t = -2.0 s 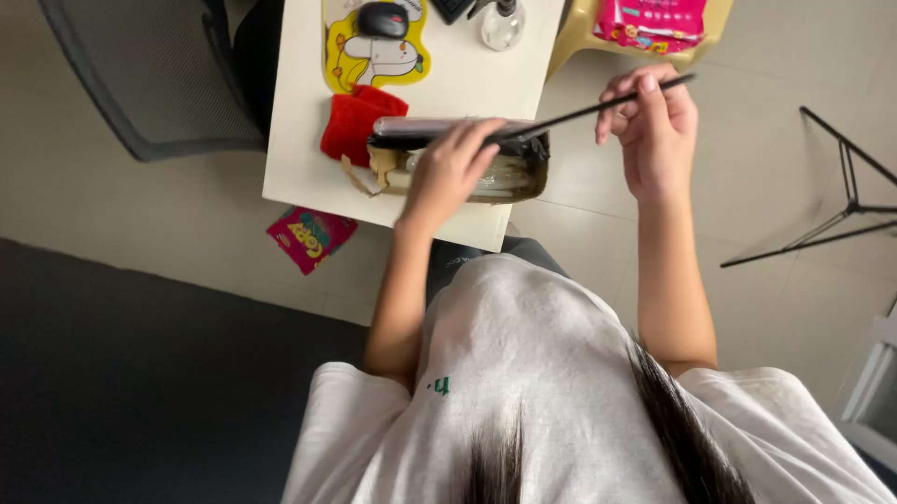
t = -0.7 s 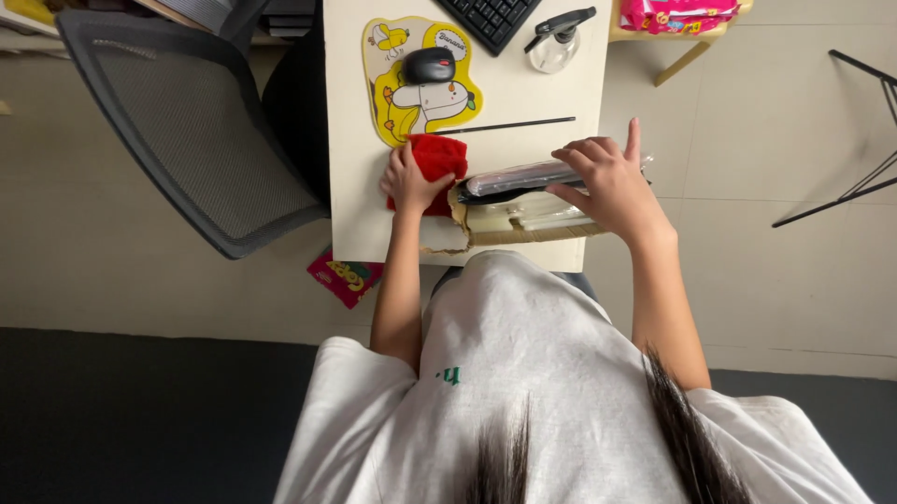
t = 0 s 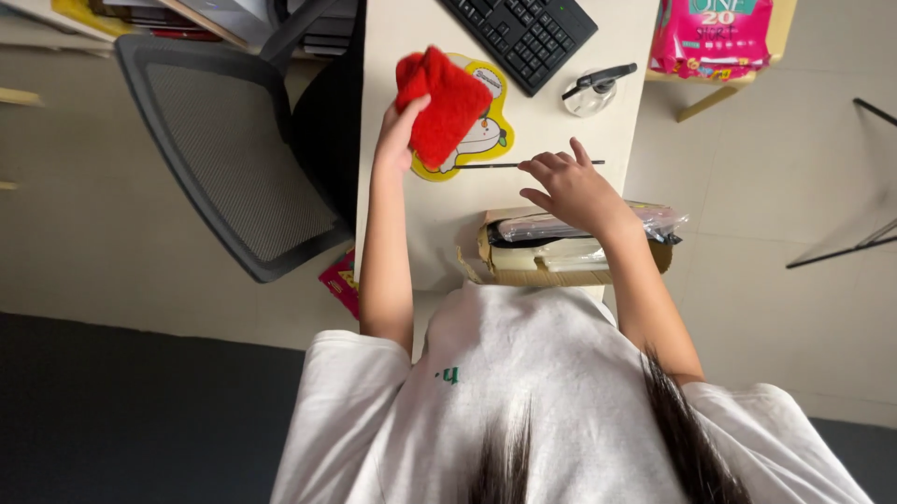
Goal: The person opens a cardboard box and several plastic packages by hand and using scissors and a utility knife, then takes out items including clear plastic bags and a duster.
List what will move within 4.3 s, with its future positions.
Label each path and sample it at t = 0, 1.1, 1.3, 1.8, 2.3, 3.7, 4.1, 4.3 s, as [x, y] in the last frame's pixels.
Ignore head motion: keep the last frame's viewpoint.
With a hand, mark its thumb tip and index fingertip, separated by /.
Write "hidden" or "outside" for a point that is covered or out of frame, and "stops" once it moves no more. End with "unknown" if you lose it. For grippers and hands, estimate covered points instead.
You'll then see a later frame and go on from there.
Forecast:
red duster cloth: [443, 106] [555, 191] stops
large pack of clear plastic bags: [575, 224] [582, 225] [583, 232] [590, 235] [468, 189] [377, 237] stops
black plastic mailer package: [540, 239] [540, 239] [540, 239] [540, 239] [540, 239] [607, 249] [505, 234] [420, 192]
left hand: [426, 97]/[426, 88] [521, 257]/[529, 212] [517, 243]/[531, 216] [525, 241]/[525, 218] [413, 196]/[416, 188] [471, 256]/[453, 221] [446, 220]/[442, 221] [385, 223]/[382, 217]
right hand: [524, 193]/[525, 166] [583, 230]/[573, 212] [574, 248]/[571, 225] [577, 229]/[570, 220] [570, 242]/[561, 235] [596, 235]/[580, 220] [578, 235]/[570, 215] [594, 223]/[593, 211]

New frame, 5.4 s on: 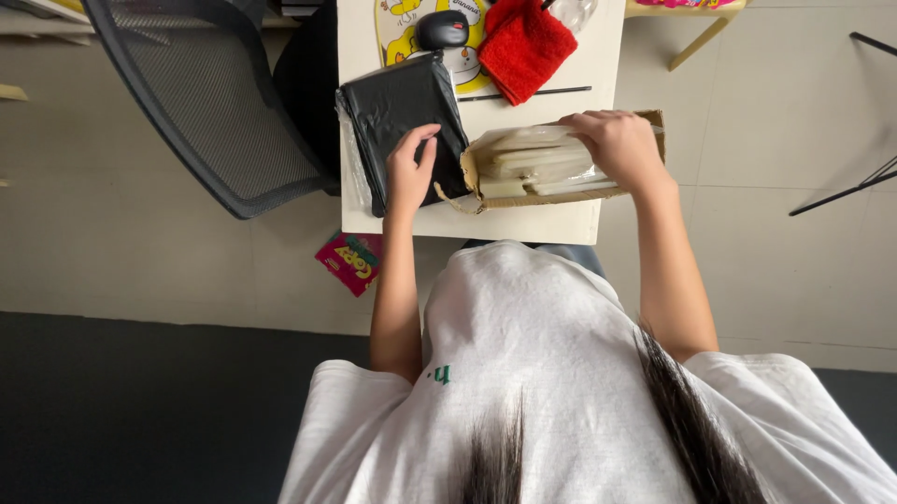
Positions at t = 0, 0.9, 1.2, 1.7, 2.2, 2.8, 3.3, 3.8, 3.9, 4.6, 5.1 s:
black plastic mailer package: [402, 129] [439, 99] stops
clear bag pack with grey header: [540, 143] [392, 100] [391, 144] [397, 136] [409, 128] stops
bundle of small clear bag packs: [558, 174] [558, 174] [558, 174] [558, 159] [561, 154] [559, 160] [570, 155] [565, 154] [563, 148] [460, 172] [410, 177]
left hand: [433, 139]/[435, 126] [382, 134]/[369, 117] [383, 165]/[368, 152] [400, 147]/[380, 128] [465, 120]/[471, 113] [528, 177]/[530, 171] [529, 185]/[528, 186] [522, 183]/[518, 182] [524, 185]/[521, 180] [448, 185]/[414, 168] [401, 174]/[388, 168]
right hand: [573, 133]/[567, 123] [536, 150]/[528, 127] [543, 170]/[541, 146] [524, 172]/[532, 142] [538, 165]/[540, 137] [584, 192]/[563, 129] [569, 177]/[558, 130] [584, 180]/[586, 130] [587, 176]/[589, 124] [519, 141]/[504, 140] [499, 203]/[491, 165]

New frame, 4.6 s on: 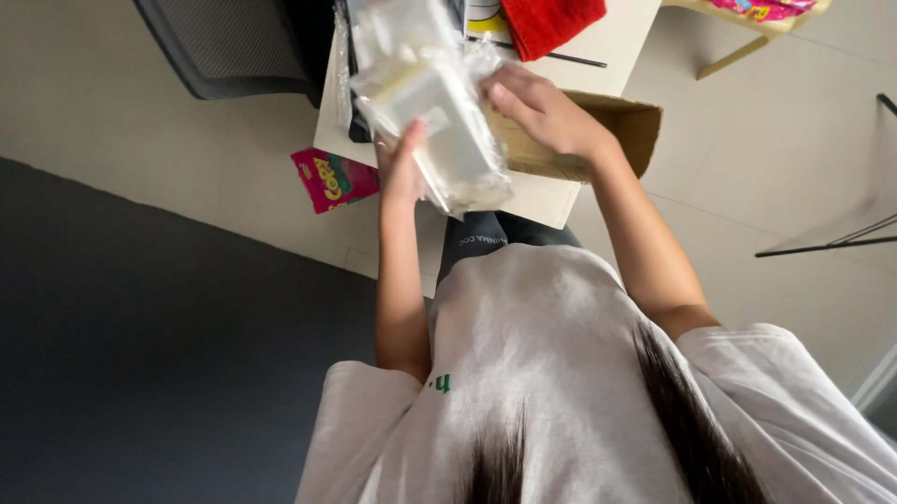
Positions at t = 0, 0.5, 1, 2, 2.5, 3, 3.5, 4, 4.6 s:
bundle of small clear bag packs: [428, 112] [387, 108] [405, 78] stops
thick cream-white pack of sleeves: [480, 143] [480, 143] [478, 121] [491, 114] [498, 111] [507, 120] [496, 113] [404, 32] [451, 4]
small clear packet with white card: hidden hidden hidden hidden hidden hidden [468, 127] [374, 66] [384, 77]
left hand: [419, 126]/[392, 99] [377, 101]/[368, 92] [405, 76]/[398, 62] [466, 121]/[474, 118] [494, 142]/[496, 147] [497, 147]/[496, 150] [448, 120]/[472, 108] [364, 80]/[368, 59] [375, 89]/[379, 68]
right hand: [495, 96]/[485, 93] [472, 162]/[477, 121] [478, 144]/[471, 113] [483, 130]/[491, 109] [515, 132]/[508, 107] [512, 142]/[514, 117] [500, 141]/[506, 96] [424, 75]/[401, 19] [463, 38]/[434, 20]

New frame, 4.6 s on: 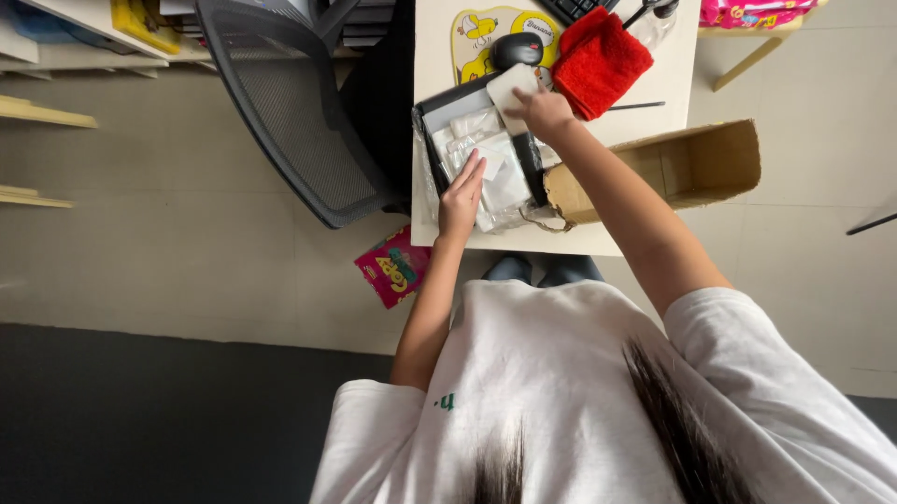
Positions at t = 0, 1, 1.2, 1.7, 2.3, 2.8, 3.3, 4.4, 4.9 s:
thick cream-white pack of sleeves: [514, 95] [538, 90] stops
small clear packet with white card: [488, 167] [407, 220] [363, 251] [233, 245] [175, 129] [193, 68] [227, 39] hidden hidden
left hand: [480, 179]/[483, 161] [382, 234]/[397, 223] [348, 254]/[354, 247] [225, 250]/[229, 244] [173, 133]/[171, 127] [191, 75]/[189, 73] [224, 50]/[219, 42] [219, 30]/[216, 24] [185, 51]/[182, 42]
right hand: [532, 118]/[502, 111] [410, 216]/[411, 215] [361, 248]/[368, 247] [223, 234]/[230, 237] [158, 106]/[161, 109] [196, 69]/[201, 73] [237, 45]/[238, 46] [237, 35]/[236, 26] [190, 57]/[188, 42]

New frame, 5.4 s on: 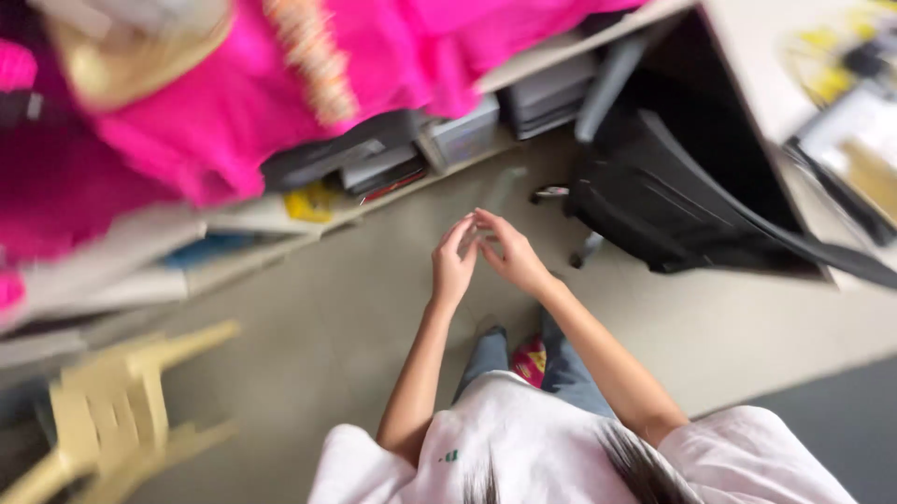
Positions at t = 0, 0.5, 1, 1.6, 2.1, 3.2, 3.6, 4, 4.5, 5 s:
left hand: [474, 243]/[470, 219] [860, 303]/[896, 279] outside outside outside outside outside outside outside outside
right hand: [481, 246]/[479, 210] [852, 319]/outside outside outside outside outside outside outside outside outside

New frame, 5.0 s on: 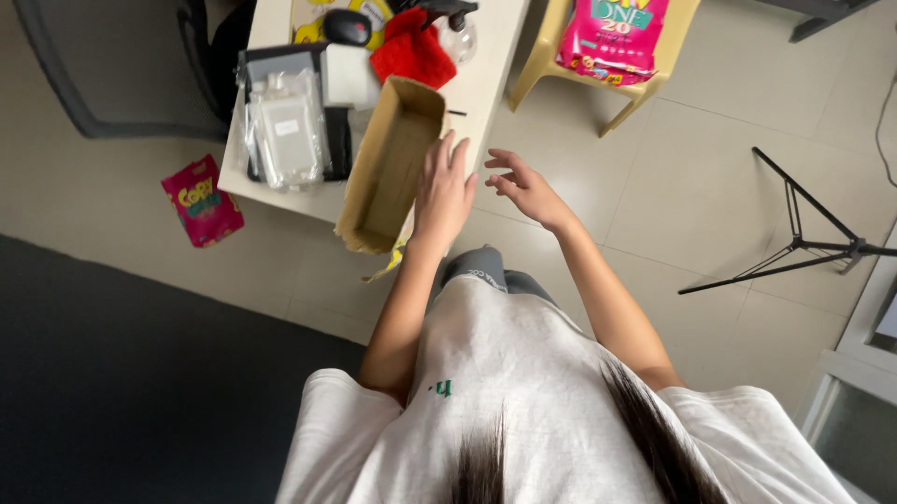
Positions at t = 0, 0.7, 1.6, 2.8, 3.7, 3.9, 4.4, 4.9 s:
Koolers cardboard box: [392, 165] [392, 165] [392, 165] [392, 165] [392, 165] [392, 165] [390, 166] [354, 198]
blue-handled scissors: hidden hidden outside outside [449, 154] [448, 171] [463, 159] [485, 186]
left hand: [473, 174]/[459, 137] outside outside outside [445, 155]/[431, 146] [435, 195]/[409, 179] [400, 214]/[392, 215] [344, 253]/[342, 246]
right hand: [494, 177]/[490, 152] outside outside outside [486, 152]/[473, 134] [484, 172]/[469, 167] [499, 179]/[488, 182] [524, 205]/[508, 201]

